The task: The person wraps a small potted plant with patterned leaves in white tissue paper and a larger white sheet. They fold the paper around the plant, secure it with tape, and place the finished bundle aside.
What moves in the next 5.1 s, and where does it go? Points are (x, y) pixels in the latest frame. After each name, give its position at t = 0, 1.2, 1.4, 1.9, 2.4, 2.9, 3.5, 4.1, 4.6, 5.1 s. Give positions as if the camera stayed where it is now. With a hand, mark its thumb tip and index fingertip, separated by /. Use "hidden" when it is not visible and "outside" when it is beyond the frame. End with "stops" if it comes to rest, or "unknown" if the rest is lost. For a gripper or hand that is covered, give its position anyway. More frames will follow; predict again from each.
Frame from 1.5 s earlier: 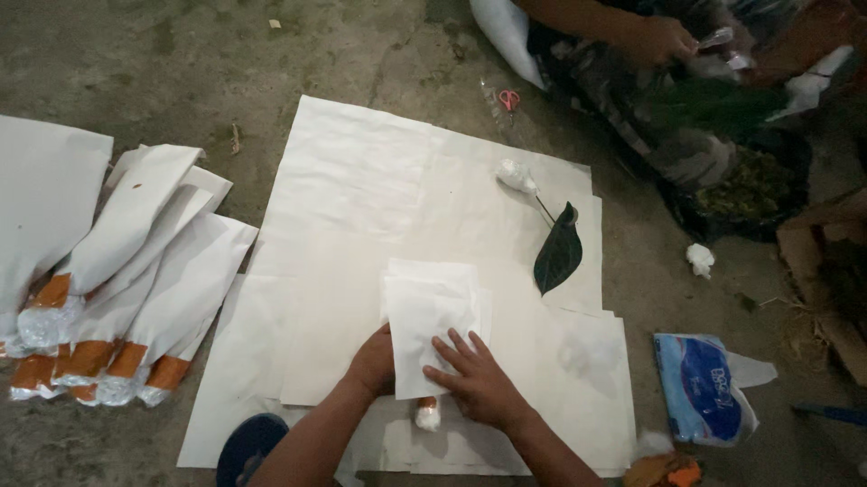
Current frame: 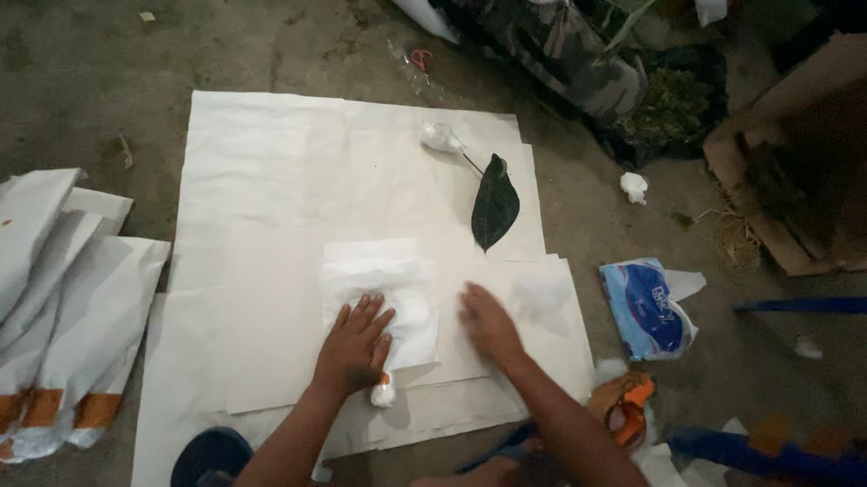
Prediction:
white tissue paper: (382, 304) (380, 303) (381, 303) (379, 300) (375, 296) (331, 269) (328, 277) (330, 273) (330, 275) (320, 273)
white wrapping paper sheet: (355, 321) (352, 314) (353, 313) (351, 313) (346, 310) (370, 292) (375, 306) (371, 301) (378, 304) (368, 317)
left hand: (385, 337)/(390, 309) (383, 335)/(389, 308) (385, 334)/(390, 307) (381, 333)/(386, 306) (381, 334)/(384, 305) (382, 375)/(380, 323) (382, 343)/(382, 314) (385, 349)/(384, 312) (387, 350)/(385, 316) (350, 350)/(317, 296)
right hand: (461, 313)/(464, 295) (474, 337)/(486, 344) (478, 335)/(488, 342) (478, 328)/(487, 328) (459, 326)/(465, 322) (363, 352)/(353, 327) (387, 393)/(380, 334) (392, 344)/(372, 308) (381, 341)/(360, 323) (374, 364)/(346, 332)

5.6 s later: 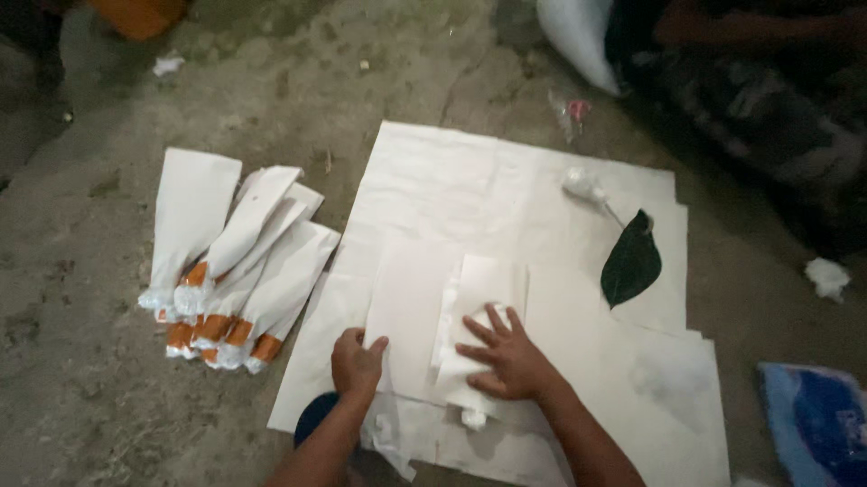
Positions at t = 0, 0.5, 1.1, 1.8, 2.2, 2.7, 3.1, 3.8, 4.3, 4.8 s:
small plant with wrapped root ball: (474, 418) (472, 421) (471, 422) (475, 427) (473, 430) (477, 431) (473, 436) hidden hidden hidden
white wrapping paper sheet: (463, 329) (456, 329) (457, 328) (482, 328) (490, 337) (494, 341) (489, 345) (489, 344) (489, 344) (496, 342)
left hand: (384, 338)/(361, 333) (364, 332)/(359, 338) (366, 333)/(359, 342) (492, 371)/(486, 363) (474, 363)/(472, 325) (490, 395)/(493, 346) (487, 408)/(491, 354) (509, 410)/(512, 361) (506, 417)/(502, 373) (510, 411)/(515, 366)
right hand: (469, 383)/(459, 350) (467, 384)/(457, 345) (469, 387)/(460, 347) (472, 388)/(463, 350) (477, 403)/(472, 338) (479, 390)/(490, 326) (486, 374)/(495, 325) (520, 353)/(506, 331) (472, 336)/(459, 323) (546, 338)/(521, 325)

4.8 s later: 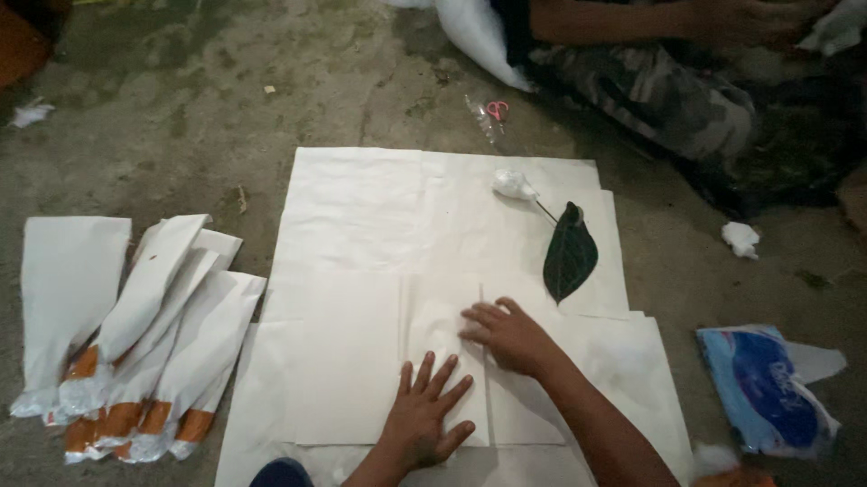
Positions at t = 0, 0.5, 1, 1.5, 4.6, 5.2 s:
small plant with wrapped root ball: hidden hidden hidden (359, 438) (401, 458) (399, 456)
white wrapping paper sheet: (444, 358) (443, 359) (426, 381) (414, 380) (451, 377) (442, 373)
left hand: (471, 428)/(467, 379) (468, 431)/(462, 376) (393, 365)/(426, 360) (384, 367)/(378, 363) (398, 403)/(416, 367) (395, 408)/(412, 370)
right hand: (492, 341)/(466, 335) (475, 349)/(463, 343) (456, 351)/(453, 358) (421, 334)/(418, 320) (800, 428)/(830, 432) (424, 344)/(432, 349)

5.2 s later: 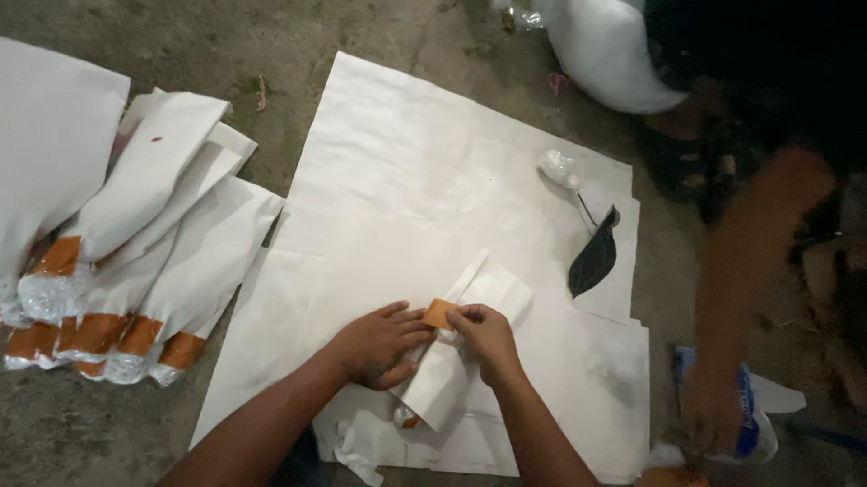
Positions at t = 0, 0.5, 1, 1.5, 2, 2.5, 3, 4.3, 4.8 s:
white wrapping paper sheet: (465, 345) (466, 345) (468, 341) (468, 344) (462, 351) (461, 341) (461, 332) (467, 328) (468, 321)
left hand: (409, 369)/(431, 334) (413, 369)/(434, 331) (413, 369)/(435, 329) (414, 369)/(435, 331) (412, 370)/(435, 334) (410, 350)/(422, 327) (403, 423)/(420, 391) (425, 404)/(418, 401) (419, 395)/(403, 386)
right hand: (451, 311)/(452, 316) (447, 312)/(459, 325) (447, 313)/(468, 322) (445, 324)/(443, 316) (458, 337)/(452, 315) (437, 316)/(436, 303) (445, 426)/(436, 406) (479, 378)/(472, 373) (416, 368)/(406, 357)

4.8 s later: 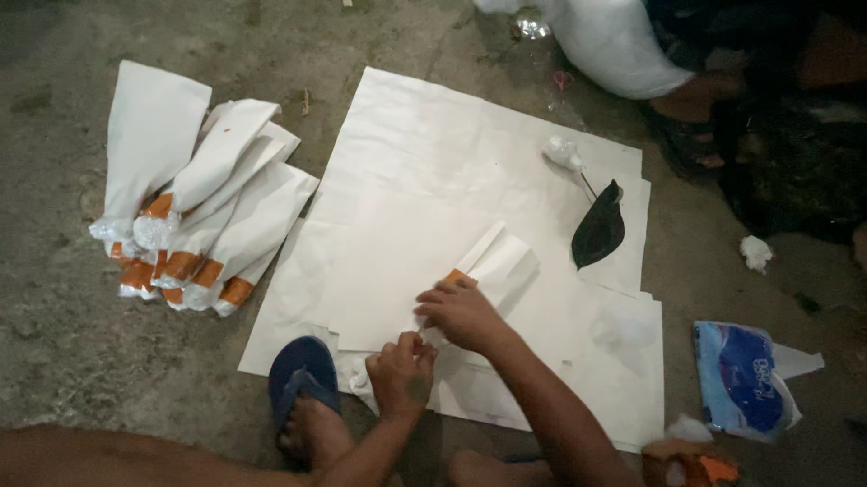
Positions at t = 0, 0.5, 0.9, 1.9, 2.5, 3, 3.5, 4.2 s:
left hand: (433, 352)/(419, 343) (429, 354)/(411, 339) (433, 354)/(416, 338) (432, 358)/(428, 357) (432, 362)/(433, 355) (428, 352)/(426, 344) (431, 363)/(420, 359) (444, 361)/(433, 359)
right hand: (429, 325)/(420, 315) (417, 332)/(415, 326) (426, 331)/(429, 332) (448, 316)/(439, 311) (446, 360)/(447, 355) (446, 356)/(447, 353) (447, 363)/(455, 349) (462, 358)/(474, 320)

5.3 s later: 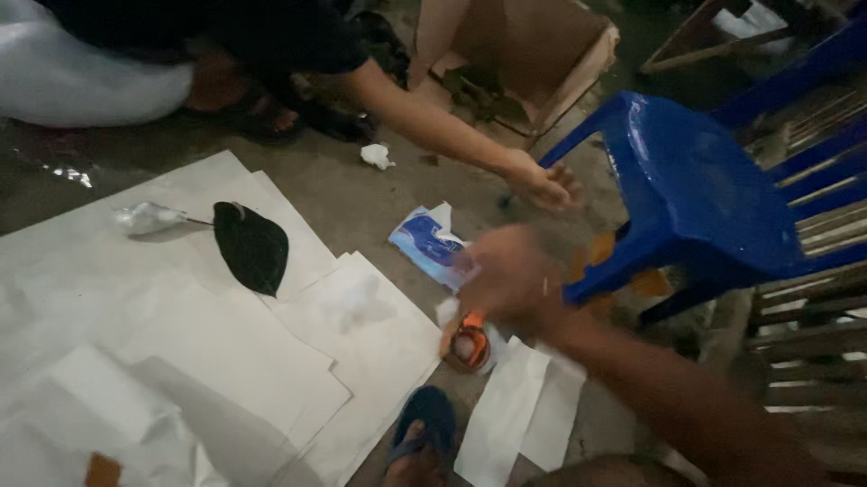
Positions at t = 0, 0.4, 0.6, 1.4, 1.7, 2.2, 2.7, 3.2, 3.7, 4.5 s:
small plant with wrapped root ball: outside (240, 481) (254, 465) outside hidden hidden hidden hidden hidden hidden
white wrapping paper sheet: (134, 425) (135, 417) (147, 404) (89, 443) (90, 432) (97, 423) (110, 418) (93, 426) (82, 432) (81, 449)
piece of brown tape: (105, 464) (104, 463) (121, 446) (80, 468) (84, 460) (91, 454) (98, 446) (84, 450) (78, 450) (61, 474)
piece of brown tape: hidden (643, 280) (653, 283) (249, 452) outside outside (219, 472) (213, 480) (213, 480) outside
right hand: (456, 274)/(452, 251) (690, 285)/(687, 282) (659, 282)/(656, 285) (262, 448)/(265, 438) outside/(211, 476) outside/(202, 475) outside/(226, 436) (222, 471)/(227, 455) (216, 472)/(228, 466) outside

